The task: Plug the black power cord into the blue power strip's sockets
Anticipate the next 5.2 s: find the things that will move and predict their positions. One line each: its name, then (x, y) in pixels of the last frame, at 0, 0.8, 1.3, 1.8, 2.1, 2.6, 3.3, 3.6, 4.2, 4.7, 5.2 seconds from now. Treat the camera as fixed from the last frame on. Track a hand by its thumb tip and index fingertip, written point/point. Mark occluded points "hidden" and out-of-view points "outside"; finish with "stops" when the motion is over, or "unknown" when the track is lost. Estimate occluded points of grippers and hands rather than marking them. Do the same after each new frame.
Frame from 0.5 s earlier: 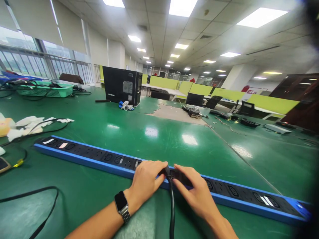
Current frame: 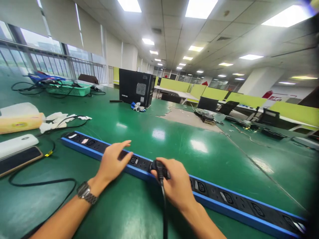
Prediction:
black power cord with plug: (162, 187) (145, 187) (186, 200) (162, 189) (148, 183) (150, 182) (142, 185) (174, 197) (184, 192) (149, 185) (172, 191)
left hand: (133, 156)/(134, 144) (140, 170)/(149, 161) (178, 181)/(186, 176) (131, 159)/(132, 150) (131, 159)/(134, 153) (134, 161)/(138, 156) (149, 163)/(155, 156) (175, 176)/(182, 169) (137, 170)/(136, 150) (134, 166)/(139, 156) (167, 168)/(174, 162)
right hand: (156, 171)/(158, 161) (153, 174)/(153, 158) (207, 185)/(206, 180) (160, 171)/(158, 161) (145, 164)/(144, 158) (145, 164)/(145, 158) (198, 178)/(199, 172) (203, 179)/(201, 176) (173, 171)/(171, 161) (145, 167)/(144, 158) (208, 183)/(209, 174)

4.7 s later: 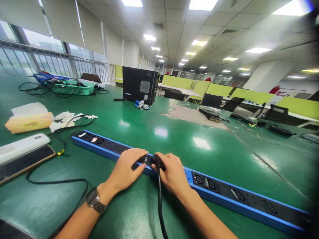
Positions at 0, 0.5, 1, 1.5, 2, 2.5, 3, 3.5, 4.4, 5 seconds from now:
black power cord with plug: (159, 182) (184, 187) (193, 195) (151, 181) (151, 180) (185, 192) (198, 194) (153, 179) (192, 195) (191, 193)
left hand: (144, 163)/(148, 153) (178, 165)/(184, 159) (181, 182)/(187, 164) (137, 152)/(138, 146) (155, 163)/(160, 156) (190, 176)/(192, 167) (154, 162)/(151, 149) (144, 161)/(148, 149) (185, 177)/(193, 169) (186, 176)/(195, 168)
right hand: (155, 164)/(153, 156) (219, 180)/(218, 171) (192, 183)/(189, 167) (157, 164)/(154, 156) (192, 171)/(193, 160) (221, 180)/(217, 176) (185, 175)/(184, 165) (153, 167)/(151, 155) (199, 187)/(196, 169) (192, 183)/(192, 165)

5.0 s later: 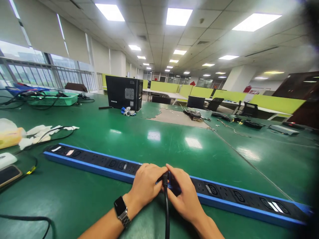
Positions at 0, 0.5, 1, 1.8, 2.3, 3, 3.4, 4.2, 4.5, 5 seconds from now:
black power cord with plug: (166, 195) (170, 195) (170, 194) (137, 189) (126, 190) (166, 195) (160, 190) (128, 188) (169, 195) (172, 196)
left hand: (163, 179)/(170, 169) (165, 179)/(171, 170) (166, 191)/(171, 169) (119, 158)/(120, 154) (132, 174)/(137, 161) (167, 184)/(170, 167) (134, 180)/(134, 157) (130, 169)/(138, 162) (160, 176)/(168, 168) (165, 181)/(173, 171)
right hand: (167, 185)/(166, 166) (168, 184)/(167, 167) (169, 179)/(166, 163) (136, 171)/(136, 162) (157, 173)/(157, 160) (174, 186)/(172, 172) (158, 177)/(155, 166) (147, 172)/(145, 159) (197, 173)/(196, 168) (171, 184)/(169, 166)

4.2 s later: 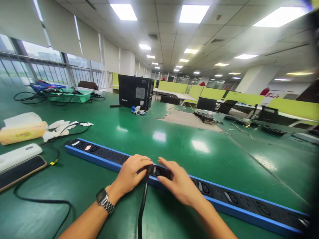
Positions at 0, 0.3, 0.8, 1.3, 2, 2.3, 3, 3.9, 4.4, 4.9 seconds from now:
black power cord with plug: (146, 187) (188, 199) (191, 201) (150, 185) (155, 190) (176, 194) (181, 199) (164, 185) (158, 181) (144, 187)
left hand: (147, 169)/(155, 163) (178, 179)/(187, 172) (183, 184)/(191, 175) (132, 157)/(134, 154) (165, 176)/(168, 166) (183, 182)/(187, 169) (178, 182)/(186, 172) (131, 157)/(132, 153) (135, 160)/(137, 156) (142, 172)/(153, 162)
right hand: (164, 174)/(161, 160) (217, 180)/(215, 174) (190, 189)/(187, 169) (149, 167)/(149, 158) (189, 174)/(185, 164) (214, 181)/(210, 177) (197, 185)/(192, 179) (155, 169)/(154, 164) (152, 167)/(150, 165) (153, 174)/(149, 165)

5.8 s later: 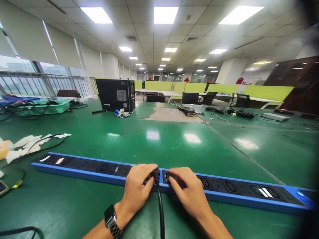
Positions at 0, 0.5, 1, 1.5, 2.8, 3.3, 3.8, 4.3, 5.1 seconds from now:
black power cord with plug: (159, 191) (160, 191) (160, 192) (159, 192) (121, 186) (112, 187) (153, 191) (157, 189) (131, 182)
left hand: (153, 176)/(159, 167) (153, 175)/(158, 165) (153, 176)/(159, 166) (147, 177)/(153, 161) (111, 162)/(117, 158) (121, 168)/(124, 159) (154, 175)/(160, 166) (133, 184)/(132, 160) (116, 179)/(114, 158)
right hand: (171, 177)/(169, 173) (168, 178)/(165, 175) (171, 177)/(168, 175) (160, 184)/(158, 167) (122, 172)/(121, 163) (172, 168)/(173, 163) (174, 168)/(171, 164) (161, 180)/(157, 166) (124, 166)/(126, 164)

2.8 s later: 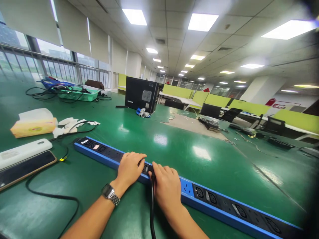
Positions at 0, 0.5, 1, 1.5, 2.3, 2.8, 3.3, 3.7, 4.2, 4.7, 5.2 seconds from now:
black power cord with plug: (152, 187) (149, 187) (187, 204) (192, 203) (164, 186) (161, 185) (171, 182) (155, 184) (149, 190) (156, 185) (192, 207)
left hand: (143, 160)/(148, 158) (156, 170)/(160, 162) (187, 187)/(194, 179) (163, 189)/(164, 164) (146, 179)/(145, 157) unknown
right hand: (154, 174)/(152, 164) (206, 184)/(204, 179) (208, 185)/(203, 179) (195, 195)/(192, 178) (158, 169)/(158, 166) (158, 167)/(159, 169) (161, 165)/(161, 164) (158, 166)/(159, 168) (156, 176)/(152, 165) (205, 185)/(202, 179) (201, 192)/(198, 178)

